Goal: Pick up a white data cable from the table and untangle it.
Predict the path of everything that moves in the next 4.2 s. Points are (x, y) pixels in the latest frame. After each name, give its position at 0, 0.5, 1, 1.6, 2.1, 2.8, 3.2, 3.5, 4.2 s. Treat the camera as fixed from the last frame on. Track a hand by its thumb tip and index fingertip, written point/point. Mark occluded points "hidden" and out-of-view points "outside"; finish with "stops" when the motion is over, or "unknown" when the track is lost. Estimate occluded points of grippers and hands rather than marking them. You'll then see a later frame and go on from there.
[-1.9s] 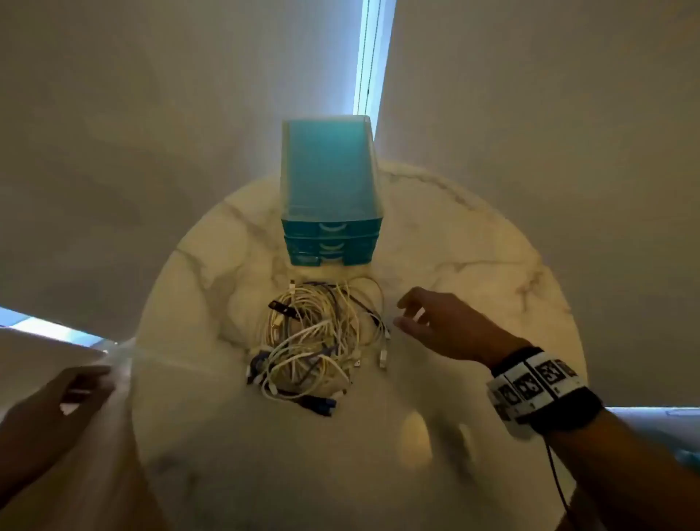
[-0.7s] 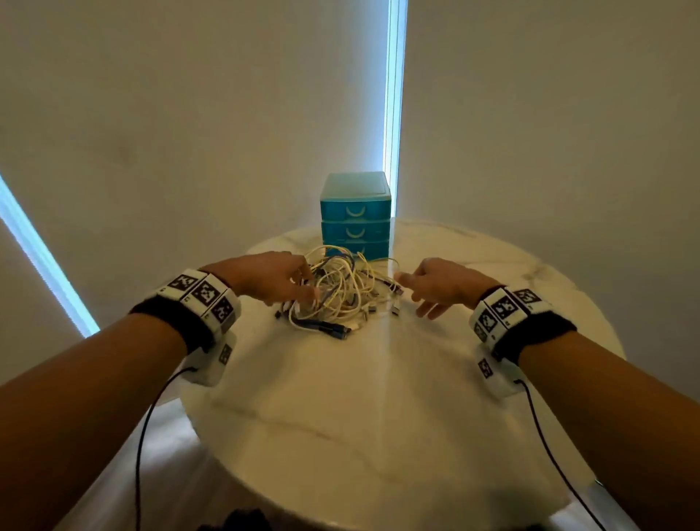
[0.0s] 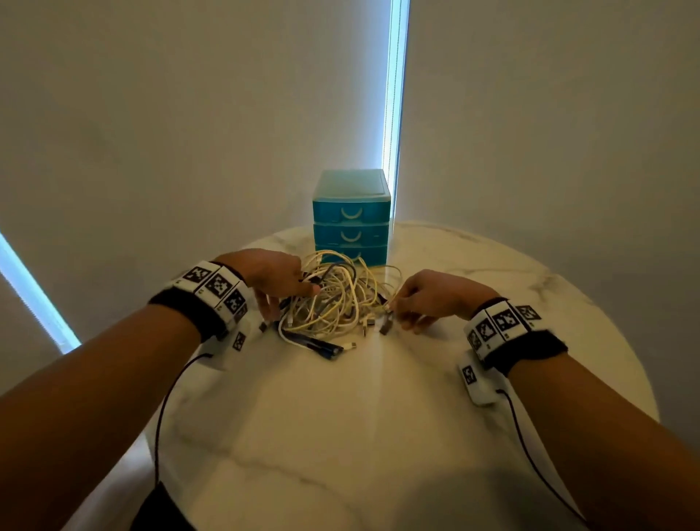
tangled bundle of cables: (334, 300) (399, 289) (403, 256) (392, 294) (395, 284) (395, 290) (396, 285) (392, 300) (387, 297)
white data cable: hidden hidden (420, 185) (428, 210) (421, 221) (438, 189) (416, 208) (400, 247) (372, 210)
left hand: (320, 292)/(293, 291) (384, 288)/(378, 285) (363, 210)/(353, 188) (378, 239)/(378, 246) (368, 215)/(366, 216) (385, 245)/(390, 237) (378, 238)/(379, 238) (393, 248)/(393, 248) (349, 190)/(364, 201)
right hand: (396, 303)/(399, 313) (421, 245)/(423, 276) (439, 181)/(437, 185) (445, 224)/(436, 227) (444, 209)/(443, 210) (466, 209)/(467, 193) (469, 215)/(462, 199) (401, 248)/(401, 232) (391, 236)/(391, 239)

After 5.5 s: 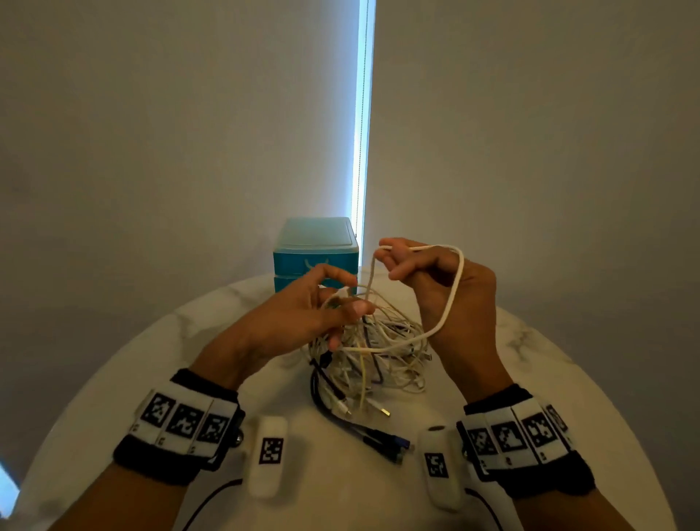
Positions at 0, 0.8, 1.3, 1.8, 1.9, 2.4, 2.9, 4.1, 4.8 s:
tangled bundle of cables: (370, 356) (349, 371) (364, 359) (360, 365) (357, 371) (353, 369) (349, 361) (355, 369) (355, 369)
white data cable: (457, 274) (367, 291) (411, 272) (385, 276) (390, 294) (383, 249) (318, 303) (441, 307) (350, 268)
left hand: (369, 306)/(358, 285) (343, 273)/(346, 281) (340, 300)/(342, 308) (353, 292)/(353, 291) (350, 288)/(349, 287) (320, 267)/(322, 271) (294, 251)/(297, 255) (386, 307)/(385, 289) (345, 264)/(357, 263)
right hand: (398, 266)/(395, 275) (361, 312)/(360, 303) (406, 274)/(407, 265) (380, 289)/(383, 280) (360, 313)/(376, 298) (373, 303)/(376, 299) (396, 309)/(392, 283) (402, 258)/(402, 242) (379, 296)/(372, 294)

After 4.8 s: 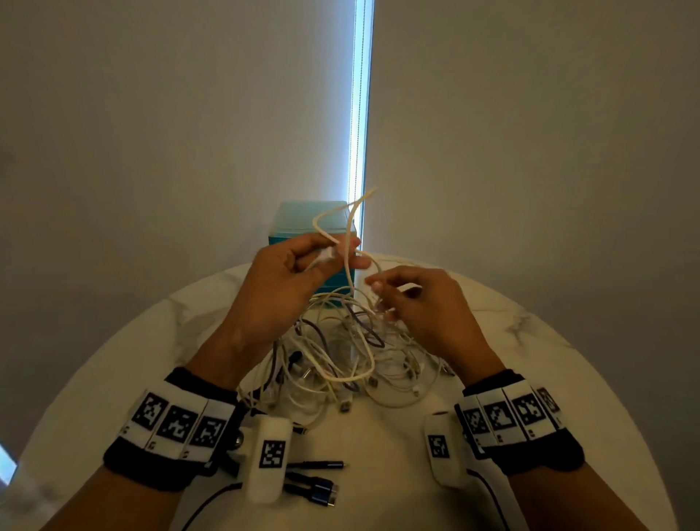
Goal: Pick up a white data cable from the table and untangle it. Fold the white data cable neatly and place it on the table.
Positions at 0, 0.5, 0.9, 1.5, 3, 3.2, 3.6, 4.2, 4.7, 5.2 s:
tangled bundle of cables: (345, 356) (345, 356) (345, 356) (345, 356) (345, 356) (345, 356) (288, 382) (382, 324) (381, 317) (371, 334)
white data cable: (348, 252) (423, 250) (390, 255) (352, 286) (210, 215) (251, 238) (250, 263) (116, 381) (126, 370) (128, 374)
left hand: (342, 247)/(355, 246) (326, 256)/(339, 261) (341, 256)/(350, 263) (340, 259)/(352, 236) (184, 169)/(154, 175) (248, 202)/(250, 231) (245, 244)/(252, 275) (353, 262)/(338, 280) (340, 273)/(332, 259) (338, 230)/(354, 245)
right hand: (377, 281)/(370, 279) (464, 224)/(455, 211) (413, 246)/(407, 218) (402, 223)/(353, 279) (252, 241)/(251, 236) (263, 247)/(267, 240) (297, 373)/(310, 340) (388, 276)/(406, 291) (403, 234)/(409, 227) (360, 284)/(356, 265)

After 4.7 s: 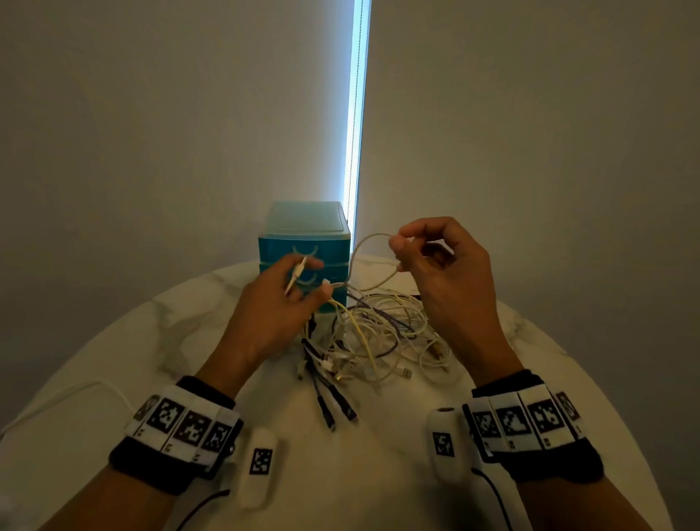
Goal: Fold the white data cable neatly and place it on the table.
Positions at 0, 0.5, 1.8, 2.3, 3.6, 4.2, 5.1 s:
tangled bundle of cables: (377, 334) (364, 351) (357, 345) (395, 351) (395, 351) (361, 350) (345, 358)
white data cable: (98, 383) (96, 393) (88, 390) (100, 389) (379, 252) (345, 184) (401, 274)
left hand: (333, 279)/(325, 264) (332, 234)/(349, 251) (307, 230)/(320, 231) (383, 309)/(383, 301) (338, 244)/(356, 261) (268, 192)/(304, 193) (375, 286)/(387, 281)
right hand: (401, 240)/(406, 233) (355, 291)/(350, 271) (384, 305)/(372, 291) (440, 243)/(445, 233) (380, 280)/(381, 265) (389, 297)/(380, 290) (437, 234)/(413, 248)

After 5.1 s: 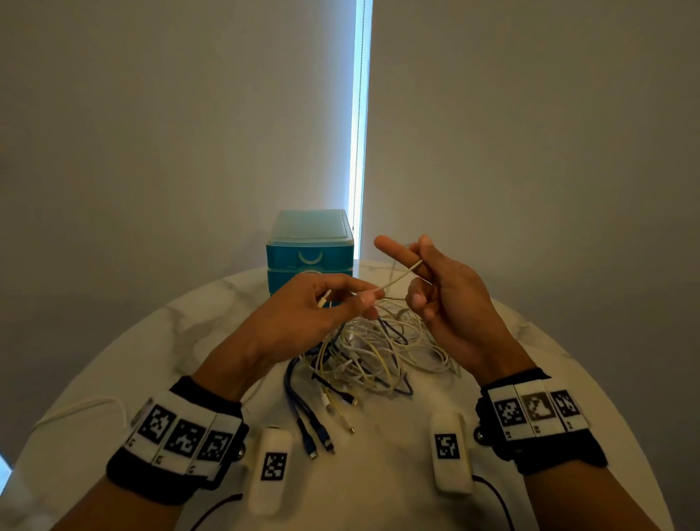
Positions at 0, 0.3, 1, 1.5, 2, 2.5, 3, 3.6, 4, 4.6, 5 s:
white data cable: (399, 277) (369, 259) (318, 285) (322, 298) (328, 268) (363, 204) (323, 214) (262, 261) (275, 287) (294, 300) (268, 307)
left hand: (373, 289)/(385, 284) (324, 246)/(326, 225) (305, 236)/(313, 252) (340, 260)/(361, 232) (391, 207)/(401, 175) (375, 251)/(383, 247) (188, 246)/(146, 271) (57, 282)/(64, 264) (285, 201)/(294, 236) (361, 234)/(357, 252) (280, 200)/(296, 201)
right hand: (433, 239)/(411, 252) (423, 257)/(406, 259) (335, 304)/(330, 283) (333, 302)/(314, 296) (353, 246)/(341, 239) (389, 155)/(369, 170) (506, 164)/(490, 160) (309, 215)/(298, 220) (286, 261)/(280, 271) (327, 268)/(317, 282) (313, 309)/(306, 289)

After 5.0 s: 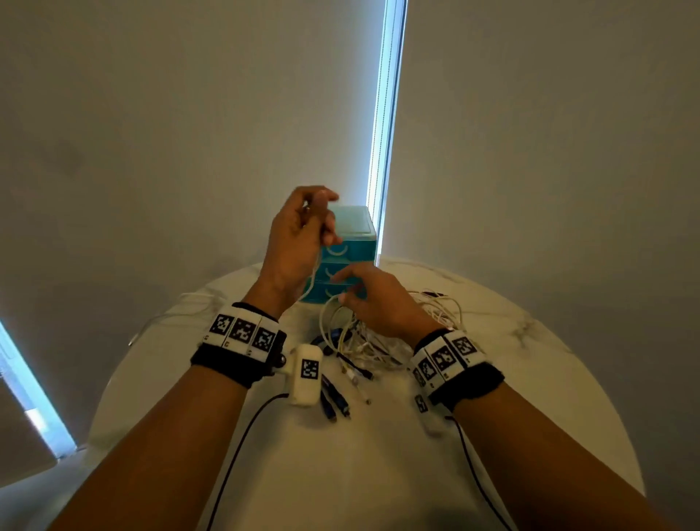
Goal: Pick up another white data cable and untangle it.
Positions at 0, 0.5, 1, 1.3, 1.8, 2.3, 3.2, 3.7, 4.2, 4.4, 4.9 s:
tangled bundle of cables: (366, 339) (380, 328) (378, 335) (374, 332) (371, 325) (370, 336) (372, 347) (370, 337) (384, 320) (406, 306) (380, 339)
white data cable: (306, 290) (216, 313) (223, 319) (223, 319) (223, 316) stops
white data cable: hidden (377, 273) (380, 274) (379, 275) (375, 254) (371, 265) (366, 264) (364, 225) (463, 262) (496, 263) (426, 258)
left hand: (321, 200)/(334, 201) (366, 267)/(361, 276) (361, 281)/(363, 288) (355, 280)/(357, 288) (347, 264)/(354, 278) (353, 280)/(352, 295) (342, 250)/(347, 253) (348, 260)/(334, 243) (353, 274)/(357, 280) (333, 268)/(334, 273) (354, 276)/(345, 276)
right hand: (341, 295)/(335, 278) (388, 274)/(390, 265) (396, 279)/(396, 273) (400, 281)/(401, 272) (402, 261)/(399, 273) (396, 267)/(387, 268) (359, 297)/(362, 284) (382, 278)/(378, 281) (442, 258)/(441, 259) (486, 256)/(482, 258) (400, 256)/(395, 258)

